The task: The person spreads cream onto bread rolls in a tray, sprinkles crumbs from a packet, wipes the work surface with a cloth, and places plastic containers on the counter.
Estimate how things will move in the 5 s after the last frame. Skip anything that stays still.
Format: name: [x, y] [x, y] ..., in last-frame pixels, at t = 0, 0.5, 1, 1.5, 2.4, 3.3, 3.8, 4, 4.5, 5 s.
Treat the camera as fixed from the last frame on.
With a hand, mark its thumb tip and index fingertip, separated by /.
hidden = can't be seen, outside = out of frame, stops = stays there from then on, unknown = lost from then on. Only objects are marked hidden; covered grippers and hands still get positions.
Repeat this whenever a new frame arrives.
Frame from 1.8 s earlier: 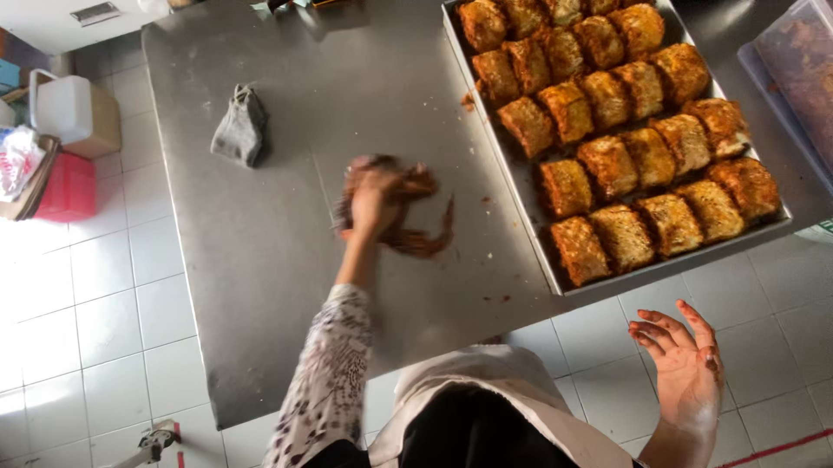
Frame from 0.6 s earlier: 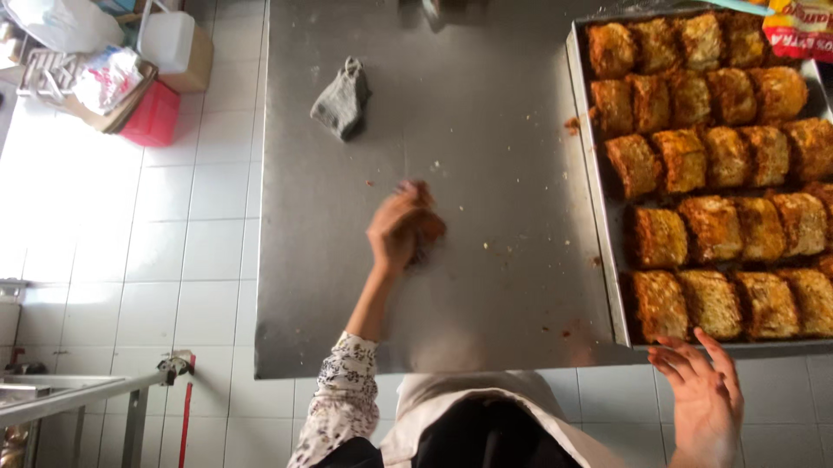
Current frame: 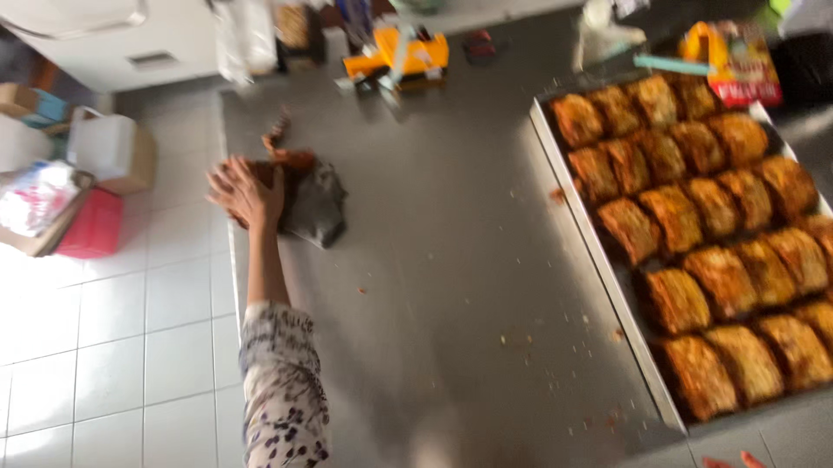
orange-brown patterned cloth: [264, 182] [279, 173] stops
grey cloth: [315, 205] [386, 230] [526, 406] [543, 285] [498, 403] [521, 192] [450, 299] [471, 199] [359, 336] [320, 312]
left hand: [289, 178]/[259, 162] [375, 252]/[394, 241] [530, 449]/[567, 447] [554, 301]/[586, 289] [512, 441]/[547, 436] [490, 224]/[511, 214] [466, 332]/[485, 330] [491, 218]/[502, 207] [360, 335]/[363, 321] [351, 299]/[326, 289]
right hand: [747, 435]/[718, 420] outside/[737, 453] outside outside outside outside outside outside [646, 428]/[636, 398] [584, 407]/[592, 377]

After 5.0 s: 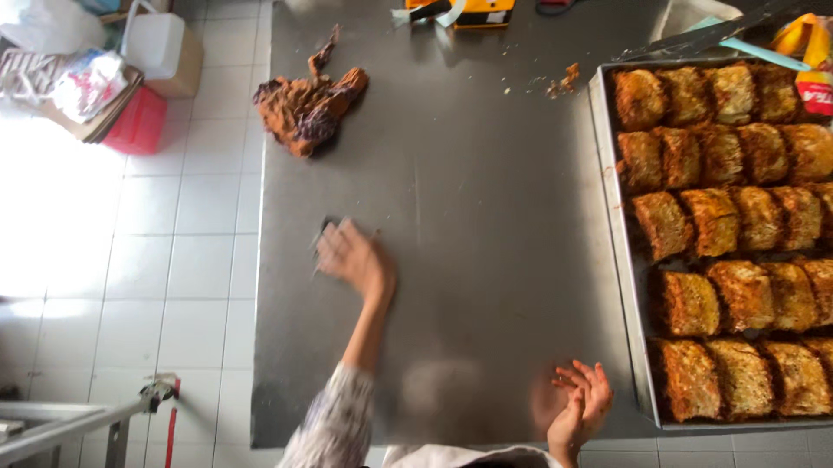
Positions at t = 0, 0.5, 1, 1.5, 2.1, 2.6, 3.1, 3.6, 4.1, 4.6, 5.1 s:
grey cloth: [336, 242] [453, 87] [509, 52] stops
left hand: [368, 235]/[345, 220] [490, 69]/[463, 58] [565, 128]/[560, 120] outside outside outside outside outside outside outside outside
right hand: [582, 389]/[598, 363] [580, 383]/[585, 356] [693, 358]/[691, 325] outside outside outside outside outside outside outside outside

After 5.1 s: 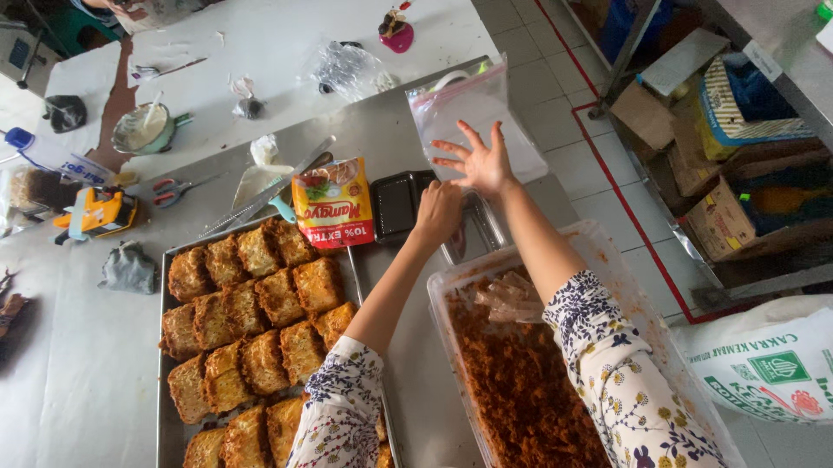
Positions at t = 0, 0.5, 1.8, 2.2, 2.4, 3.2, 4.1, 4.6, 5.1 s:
large stack of clear plastic containers: [475, 226] [468, 225] [470, 227] [479, 227] [478, 225] [472, 229] [476, 224] [476, 200] [476, 200]
small stack of clear plastic containers: hidden hidden hidden hidden hidden hidden hidden [433, 220] outside
left hand: [454, 201]/[450, 196] [451, 204]/[450, 199] [459, 209]/[456, 191] [453, 216]/[456, 189] [459, 211]/[457, 190] [464, 198]/[460, 201] [465, 197]/[463, 193] [387, 195]/[389, 173] outside
right hand: [499, 122]/[458, 122] [498, 120]/[455, 120] [475, 132]/[449, 137] [475, 136]/[454, 144] [475, 138]/[455, 143] [476, 138]/[448, 147] [493, 127]/[464, 131] [495, 126]/[479, 115] [501, 268]/[501, 229]

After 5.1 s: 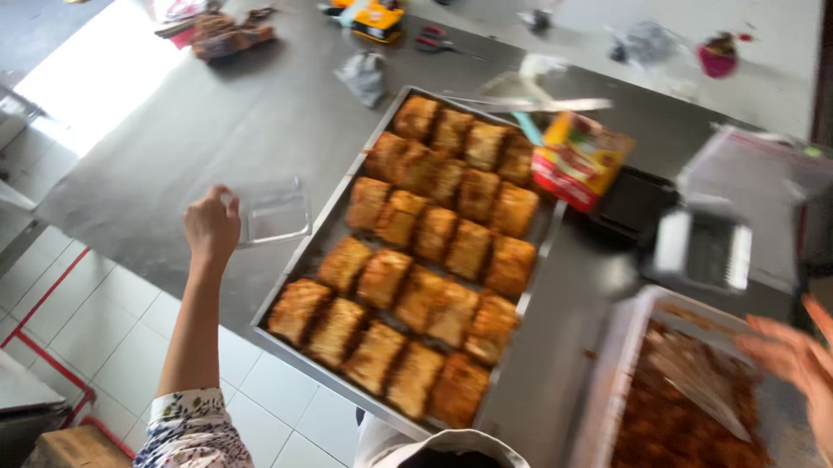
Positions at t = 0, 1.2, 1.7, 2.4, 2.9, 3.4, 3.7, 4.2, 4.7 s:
small stack of clear plastic containers: [271, 212] [261, 199] [244, 204] [240, 199] [221, 204] [234, 194] [223, 230] [148, 240] [194, 257]
left hand: [239, 198]/[233, 193] [266, 186]/[266, 178] [260, 199]/[267, 181] [256, 192]/[259, 177] [241, 193]/[242, 186] [244, 217]/[249, 206] [223, 230]/[231, 231] [159, 265]/[185, 281] [185, 254]/[195, 269]
right hand: [783, 331]/[796, 296] [397, 318]/[426, 295] [234, 257]/[269, 239] [267, 254]/[296, 237] [267, 255]/[296, 238] [273, 267]/[299, 249] [241, 229]/[291, 217] [192, 211]/[239, 176] [232, 224]/[270, 185]

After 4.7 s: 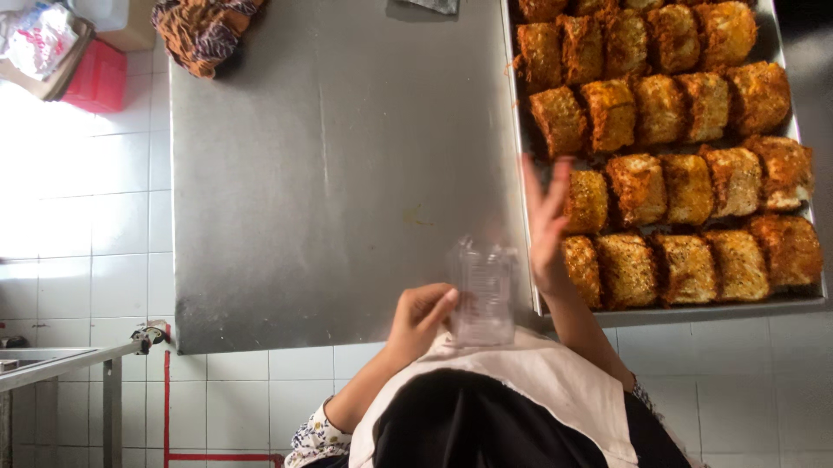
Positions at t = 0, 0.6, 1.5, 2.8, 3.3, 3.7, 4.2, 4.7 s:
small stack of clear plastic containers: [483, 294] [452, 290] [421, 277] [454, 288] [465, 289] [446, 277] [464, 260] [497, 268]
clear plastic container: hidden hidden [420, 65] [475, 48] stops
left hand: [456, 299]/[472, 307] [478, 304]/[476, 303] [460, 54]/[449, 68] [459, 304]/[468, 305] [469, 310]/[472, 309] [464, 292]/[463, 291] [466, 272]/[460, 268] [473, 260]/[473, 239]
right hand: [580, 220]/[561, 154] [482, 240]/[507, 179] [552, 229]/[592, 178] [487, 242]/[492, 193] [480, 252]/[503, 197] [484, 258]/[490, 205] [480, 254]/[524, 211] [568, 253]/[603, 212]

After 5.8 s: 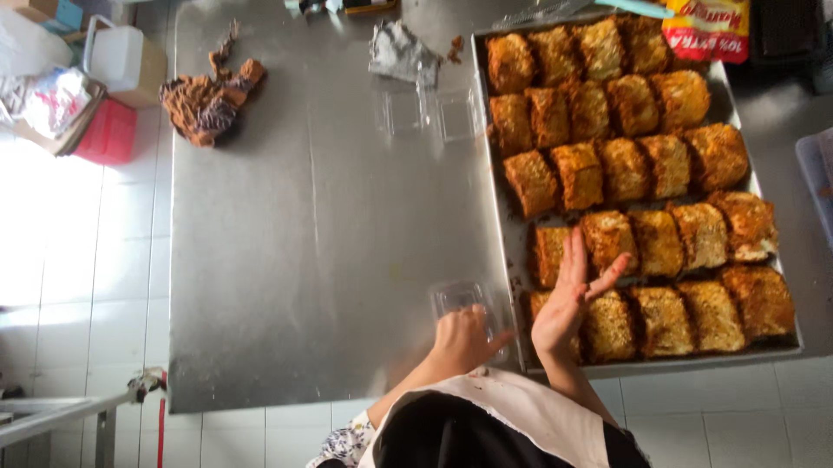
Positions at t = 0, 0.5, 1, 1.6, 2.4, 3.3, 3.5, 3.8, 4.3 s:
small stack of clear plastic containers: [463, 316] [457, 332] [450, 337] [449, 315] [460, 333] [457, 342] [459, 332] [458, 341] [460, 340]
clear plastic container: hidden hidden hidden [422, 307] [456, 187] stops
left hand: [511, 325]/[474, 312] [457, 351]/[465, 343] [461, 359]/[469, 356] [442, 323]/[440, 315] [501, 229]/[483, 206] [449, 362]/[448, 363] [456, 349]/[450, 352] [480, 353]/[474, 352] [452, 353]/[453, 333]
right hand: [583, 291]/[624, 256] [501, 293]/[493, 243] [494, 302]/[489, 251] [497, 301]/[531, 262] [586, 300]/[645, 278] [542, 306]/[587, 272] [526, 310]/[567, 275] [514, 314]/[543, 278] [528, 315]/[557, 273]

